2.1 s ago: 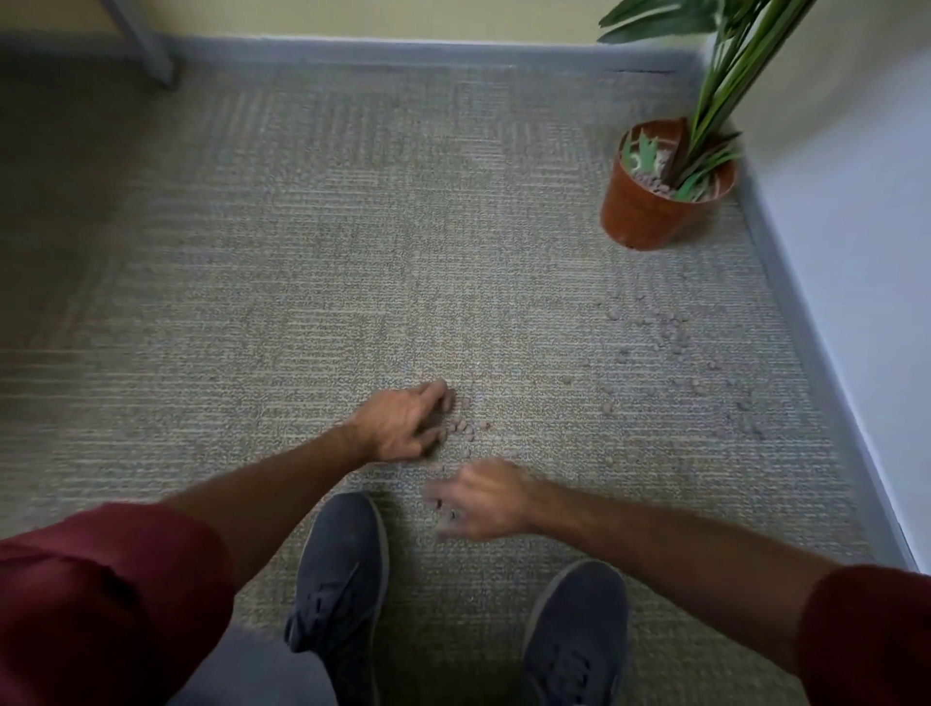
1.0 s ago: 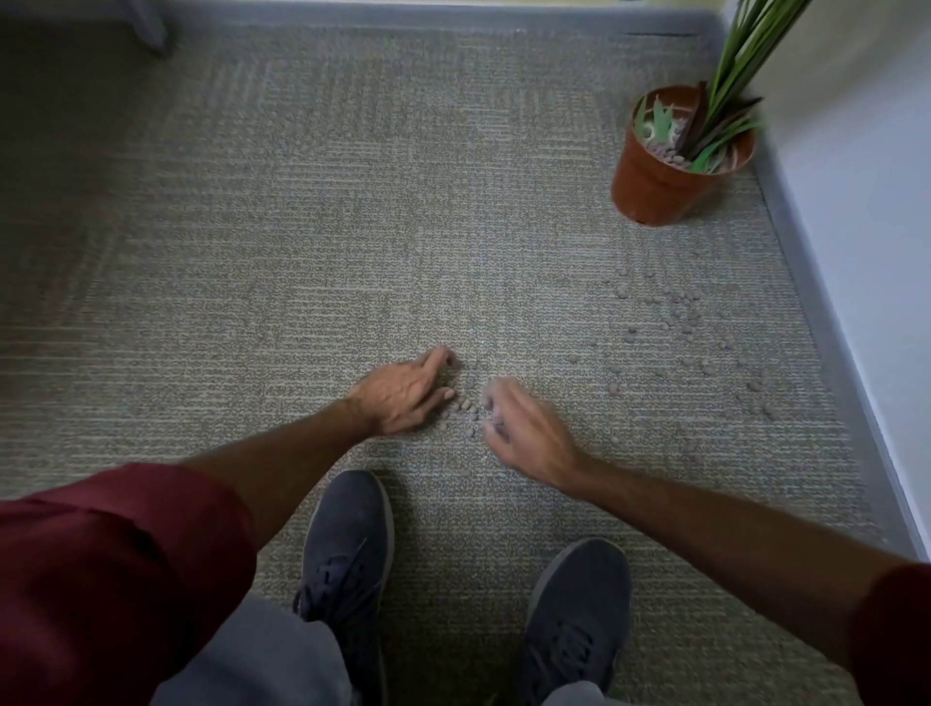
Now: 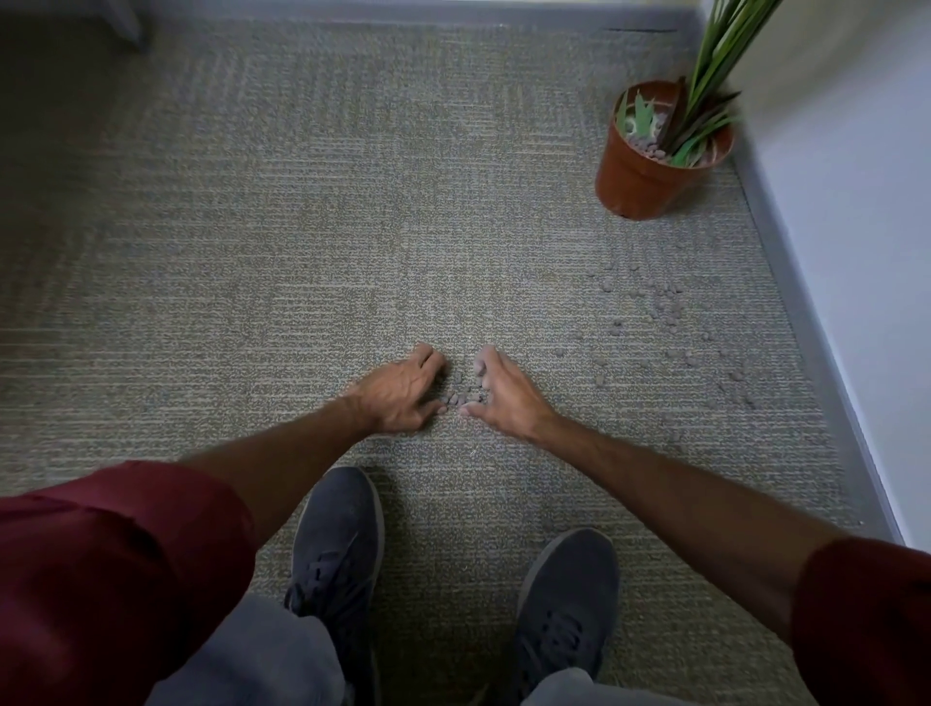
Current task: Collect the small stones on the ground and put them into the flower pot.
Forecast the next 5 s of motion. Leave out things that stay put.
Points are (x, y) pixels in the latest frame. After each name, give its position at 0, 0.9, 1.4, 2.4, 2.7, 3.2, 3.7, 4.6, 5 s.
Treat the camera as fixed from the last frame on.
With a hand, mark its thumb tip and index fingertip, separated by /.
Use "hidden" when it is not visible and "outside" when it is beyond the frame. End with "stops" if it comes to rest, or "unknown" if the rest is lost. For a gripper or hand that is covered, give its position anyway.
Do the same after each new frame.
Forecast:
handful of small stones: (464, 399) (462, 388) (452, 395) (445, 395) (445, 399) (445, 391) (511, 272) (666, 147) hidden
left hand: (444, 404)/(441, 369) (447, 395)/(446, 381) (451, 400)/(448, 387) (429, 400)/(441, 404) (439, 408)/(449, 404) (439, 393)/(448, 395) (533, 278)/(529, 282) (661, 99)/(672, 98) (630, 327)/(632, 329)
right hand: (463, 409)/(479, 375) (460, 408)/(462, 383) (469, 406)/(458, 392) (465, 402)/(457, 392) (467, 406)/(457, 396) (471, 383)/(468, 381) (581, 274)/(586, 273) (704, 128)/(691, 127) (717, 291)/(708, 297)

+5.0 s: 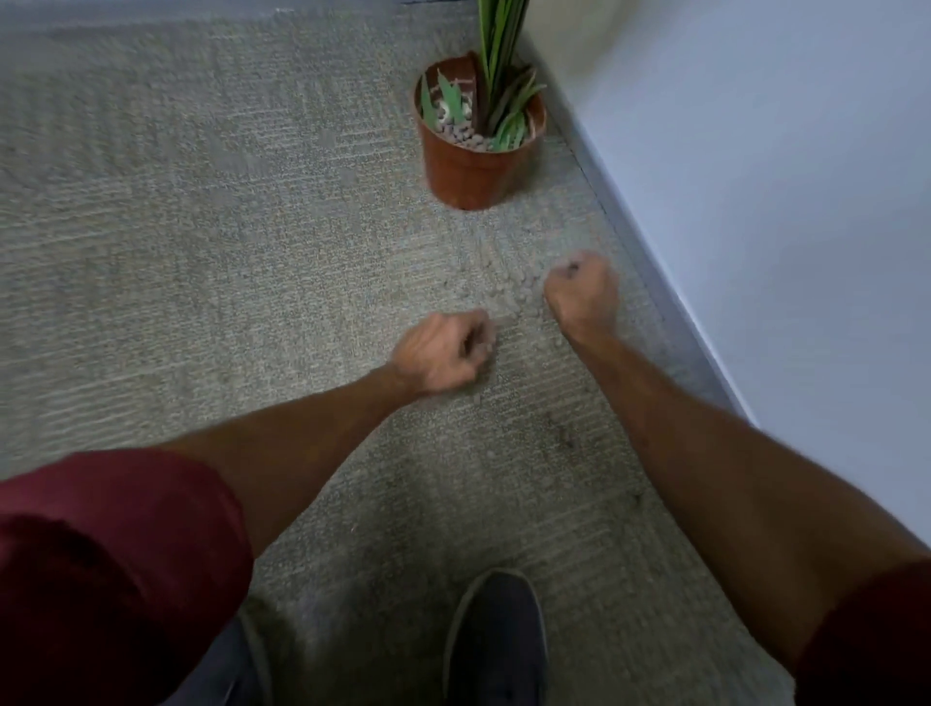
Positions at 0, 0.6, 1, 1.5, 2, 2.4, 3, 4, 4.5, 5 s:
handful of small stones: hidden (512, 357) (512, 357) (512, 357) (512, 357) (503, 340) (525, 351) (510, 348) (513, 341) (522, 272)
left hand: (484, 339)/(487, 339) (495, 444)/(500, 439) (481, 384)/(479, 375) (459, 367)/(431, 351) (468, 344)/(465, 323) (493, 333)/(491, 320) (505, 359)/(499, 322) (501, 365)/(502, 321) (483, 342)/(494, 344) (493, 260)/(501, 260)
right hand: (560, 278)/(553, 286) (618, 475)/(623, 471) (528, 397)/(534, 397) (635, 348)/(655, 349) (601, 326)/(606, 332) (518, 322)/(525, 317) (573, 349)/(575, 348) (498, 373)/(513, 344) (526, 338)/(528, 343) (528, 277)/(530, 277)

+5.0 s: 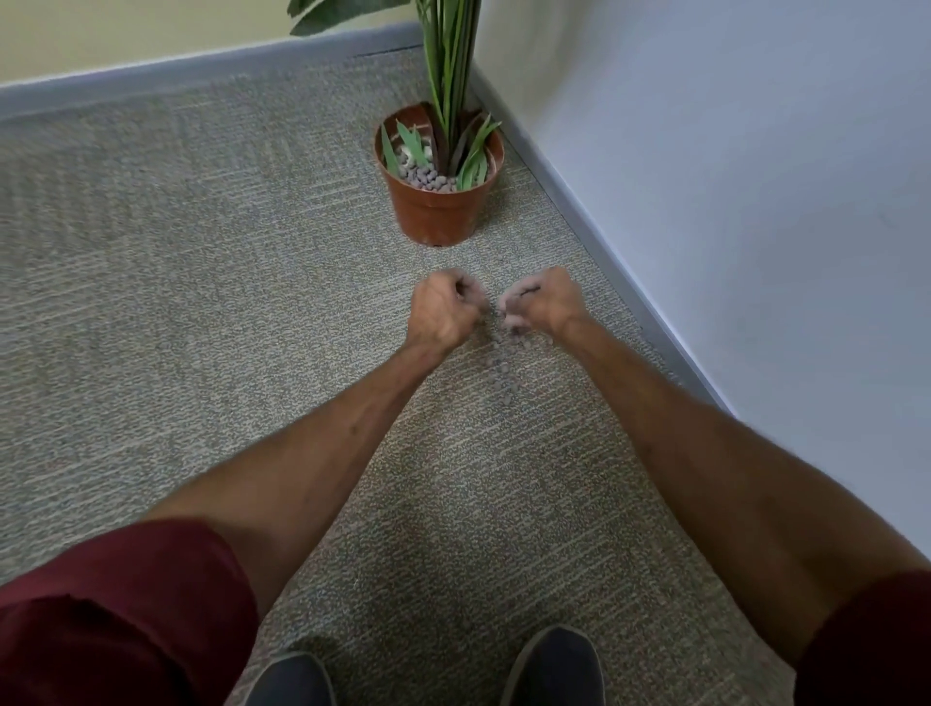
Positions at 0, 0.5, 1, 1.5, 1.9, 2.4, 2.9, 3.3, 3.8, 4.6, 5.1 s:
handful of small stones: (498, 303) (424, 161) (422, 166) hidden hidden hidden hidden hidden hidden hidden hidden
handful of small stones: (502, 322) (502, 322) (502, 322) (502, 322) (502, 322) (490, 324) (502, 347) (502, 348) (498, 363) (503, 379) (508, 368)
left hand: (467, 296)/(475, 295) (399, 141)/(407, 139) (409, 118)/(423, 119) (399, 203)/(408, 209) (423, 295)/(403, 290) (473, 307)/(471, 298) (463, 307)/(461, 295) (468, 310)/(478, 316) (477, 336)/(478, 329) (493, 392)/(495, 353) (475, 372)/(480, 378)
right hand: (504, 307)/(506, 308) (427, 168)/(425, 165) (440, 159)/(425, 120) (536, 224)/(527, 222) (513, 274)/(509, 270) (499, 280)/(510, 267) (558, 303)/(570, 299) (524, 309)/(528, 320) (490, 328)/(499, 322) (496, 406)/(505, 361) (507, 373)/(524, 373)

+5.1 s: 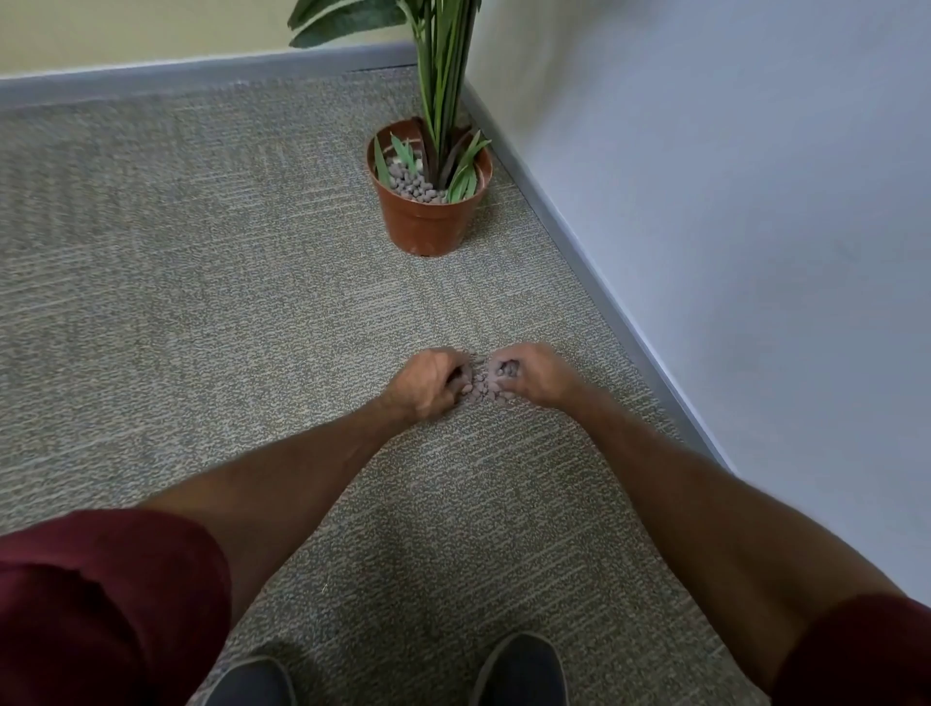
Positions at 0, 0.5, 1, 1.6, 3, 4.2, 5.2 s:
handful of small stones: (487, 377) (506, 330) (430, 182) hidden hidden hidden hidden
handful of small stones: hidden (483, 392) (483, 392) (483, 392) (479, 390) (492, 369) (435, 173)
left hand: (455, 380)/(459, 386) (456, 338)/(450, 343) (416, 165)/(417, 170) (403, 178)/(422, 188) (465, 412)/(467, 362) (471, 405)/(464, 403) (398, 157)/(398, 163)
right hand: (485, 381)/(503, 383) (489, 349)/(496, 343) (432, 173)/(441, 174) (509, 221)/(495, 224) (475, 414)/(477, 369) (486, 373)/(489, 371) (433, 150)/(440, 155)

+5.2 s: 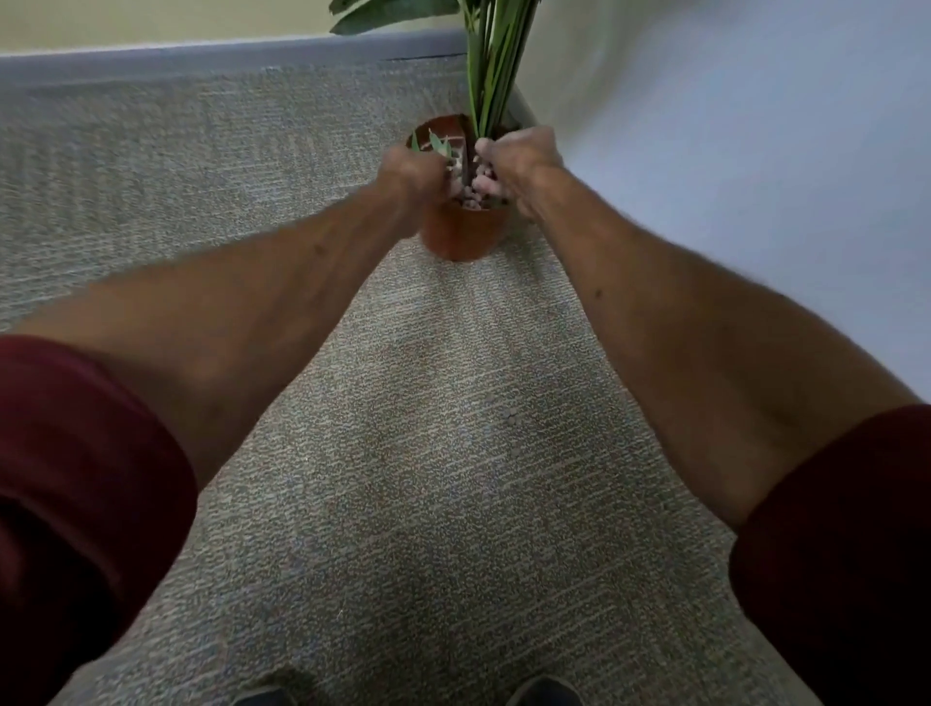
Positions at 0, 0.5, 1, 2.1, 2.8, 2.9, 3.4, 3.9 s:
few small stones: hidden hidden (507, 405) (479, 446) (480, 312) (480, 292) (481, 192) hidden
left hand: (441, 159)/(439, 165) (475, 255)/(483, 258) (485, 416)/(490, 396) (470, 396)/(472, 391) (447, 322)/(455, 325) (444, 292)/(452, 289) (438, 140)/(446, 141) (469, 204)/(456, 173)
right hand: (478, 152)/(484, 159) (535, 291)/(522, 305) (511, 424)/(518, 418) (500, 477)/(475, 460) (500, 367)/(499, 367) (501, 328)/(503, 324) (516, 165)/(514, 166) (489, 231)/(487, 208)

